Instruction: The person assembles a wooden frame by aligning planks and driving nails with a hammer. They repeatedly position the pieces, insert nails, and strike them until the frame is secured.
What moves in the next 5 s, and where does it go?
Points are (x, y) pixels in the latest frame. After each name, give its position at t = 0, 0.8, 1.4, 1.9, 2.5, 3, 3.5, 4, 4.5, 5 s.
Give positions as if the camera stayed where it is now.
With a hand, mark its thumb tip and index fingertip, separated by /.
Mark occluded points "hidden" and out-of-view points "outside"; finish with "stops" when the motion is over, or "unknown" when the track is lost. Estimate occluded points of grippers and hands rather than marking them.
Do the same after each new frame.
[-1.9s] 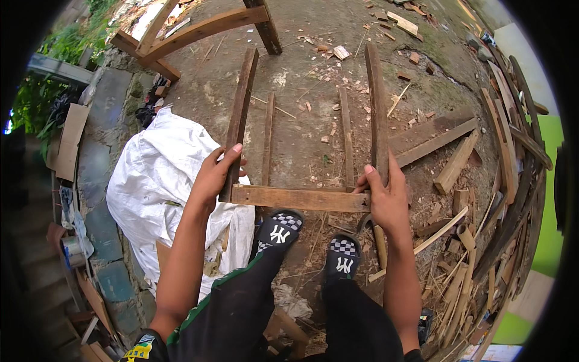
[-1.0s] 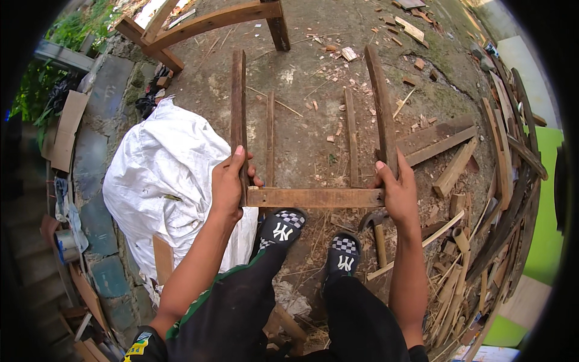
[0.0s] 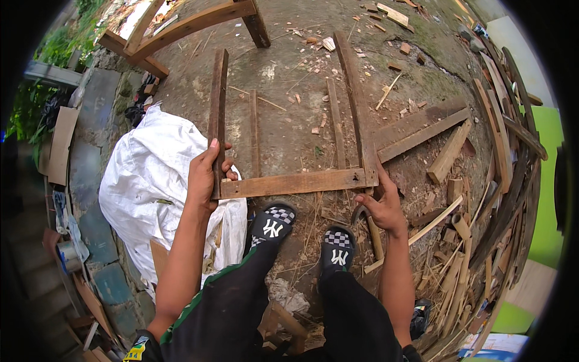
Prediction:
wooden chair frame: (294, 183) (293, 186) (295, 185) (297, 183) (298, 184) (305, 161) (307, 155) (316, 159) (302, 164) (310, 164)
left hand: (214, 138)/(229, 146) (205, 139)/(230, 150) (204, 143)/(230, 151) (207, 146)/(234, 152) (211, 124)/(237, 136) (227, 106)/(248, 118) (228, 105)/(247, 115) (326, 91)/(315, 79) (381, 131)/(372, 110) (384, 124)/(365, 105)
right hand: (349, 201)/(369, 149) (368, 153)/(356, 147) (366, 152)/(359, 157) (370, 148)/(365, 154) (393, 167)/(374, 169) (390, 151)/(372, 154) (388, 145)/(371, 148) (384, 147)/(366, 155) (361, 178)/(364, 156) (352, 186)/(357, 169)

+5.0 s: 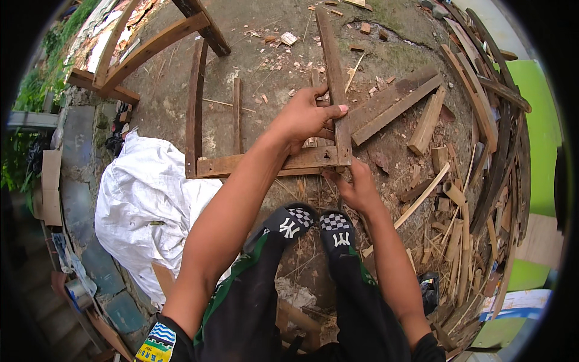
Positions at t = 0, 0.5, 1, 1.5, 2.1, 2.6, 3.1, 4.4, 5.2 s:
left hand: (346, 107)/(327, 92) (335, 103)/(324, 90) (338, 105)/(323, 89) (338, 105)/(321, 89) (343, 114)/(325, 96) (343, 113)/(323, 97) (343, 114)/(322, 97) (347, 117)/(336, 105) (345, 118)/(333, 103)
right hand: (329, 174)/(331, 157) (311, 162)/(327, 150) (319, 159)/(335, 148) (322, 159)/(340, 147) (322, 161)/(338, 147) (321, 164)/(338, 148) (321, 166)/(338, 148) (319, 170)/(337, 153) (321, 174)/(338, 152)

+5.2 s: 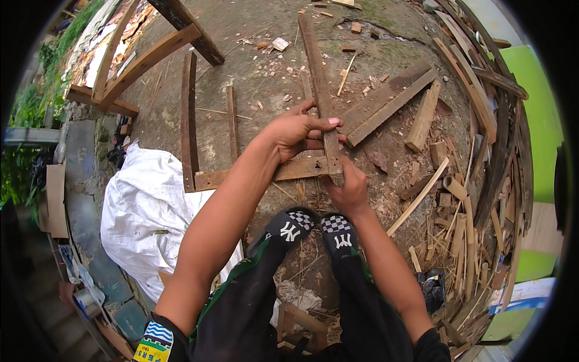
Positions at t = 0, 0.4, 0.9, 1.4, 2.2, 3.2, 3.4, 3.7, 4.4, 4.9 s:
wooden chair frame: (279, 171) (277, 171) (279, 172) (264, 178) (280, 177) stops
left hand: (336, 120)/(325, 106) (336, 120)/(321, 104) (341, 115)/(332, 111) (342, 93)/(338, 103) (337, 102)/(332, 107) (330, 99)/(325, 106) (334, 99)/(328, 106) (335, 100)/(327, 107) stops
right hand: (317, 177)/(333, 154) (318, 163)/(323, 151) (320, 165)/(324, 149) (323, 167)/(326, 154) (402, 176)/(390, 168) (355, 212)/(356, 209) (371, 209)/(367, 206) (375, 210)/(375, 198) (357, 224)/(357, 220) (371, 213)/(372, 207)

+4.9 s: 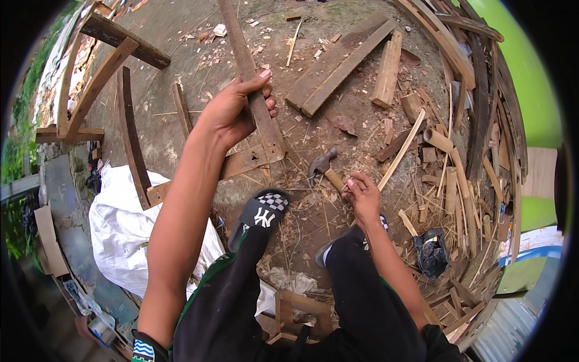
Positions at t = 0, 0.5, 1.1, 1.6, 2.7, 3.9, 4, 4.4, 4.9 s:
small metal nail: (345, 187) (344, 174) (283, 147) (277, 148) (277, 149) (282, 147) (280, 146) (277, 146) (275, 141)
left hand: (269, 70)/(264, 81) (270, 72)/(266, 81) (277, 72)/(273, 78) (279, 71)/(274, 76) (281, 70)/(276, 76) (277, 71)/(273, 77) stops
right hand: (348, 182)/(348, 176) (352, 170)/(349, 166) (295, 150)/(294, 138) (291, 149)/(285, 142) (295, 154)/(279, 145) (287, 157)/(280, 132) (290, 152)/(279, 134) (288, 149)/(282, 139) (286, 138)/(287, 129)

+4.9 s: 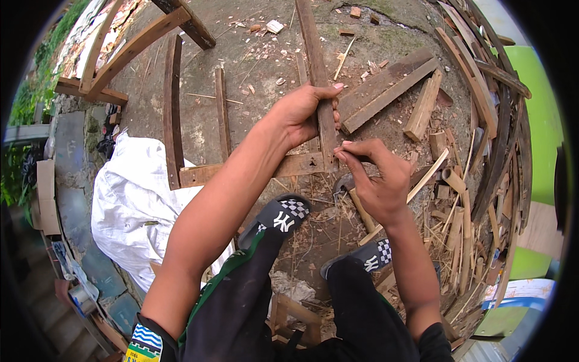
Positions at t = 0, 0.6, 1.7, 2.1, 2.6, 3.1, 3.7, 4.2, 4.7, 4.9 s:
wooden chair frame: (257, 169) (259, 170) (253, 170) (253, 170) (254, 168) (254, 171) (275, 170) (280, 167) (274, 168) (268, 168)
left hand: (338, 85)/(334, 91) (340, 87)/(334, 92) (339, 87)/(335, 93) (339, 86)/(335, 92) (336, 83)/(335, 91) (335, 83)/(331, 92) (323, 86)/(324, 93) (317, 87)/(320, 92) (323, 86)/(322, 92) (329, 86)/(323, 92)
right hand: (344, 154)/(348, 147) (345, 155)/(345, 152) (343, 161)/(338, 152) (340, 160)/(335, 147) (342, 160)/(333, 147) (350, 161)/(339, 143) (386, 167)/(386, 147) (372, 166)/(371, 154) (346, 203)/(357, 193) (348, 204)/(357, 194)

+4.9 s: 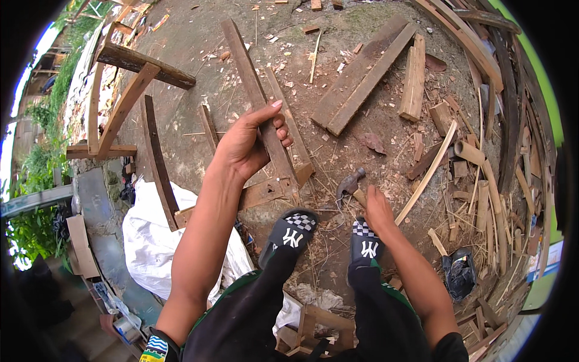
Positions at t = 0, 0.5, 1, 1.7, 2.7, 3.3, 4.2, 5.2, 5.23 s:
wooden chair frame: (241, 199) (240, 205) (242, 206) (239, 202) (247, 197) (220, 165) (222, 166) (232, 190) (232, 190)
claw hammer with wooden handle: (359, 195) (378, 186) (366, 182) (362, 178) stops
black plastic bag of nails: (459, 273) (459, 273) (459, 273) (459, 273) (459, 273) (459, 273) (464, 274) (437, 207) (439, 207)
left hand: (279, 101)/(276, 109) (296, 105)/(291, 105) (298, 103)/(291, 104) (291, 102)/(288, 106) (272, 105)/(274, 108) (232, 95)/(239, 97) (234, 97)/(240, 99) (247, 105)/(253, 106) (246, 106)/(253, 107)
right hand: (360, 206)/(368, 193) (374, 195)/(377, 189) (352, 213)/(347, 175) (304, 196)/(304, 173) (384, 174)/(388, 170) (442, 262)/(445, 260) (454, 251)/(460, 254) (449, 208)/(450, 189) (453, 207)/(454, 189)

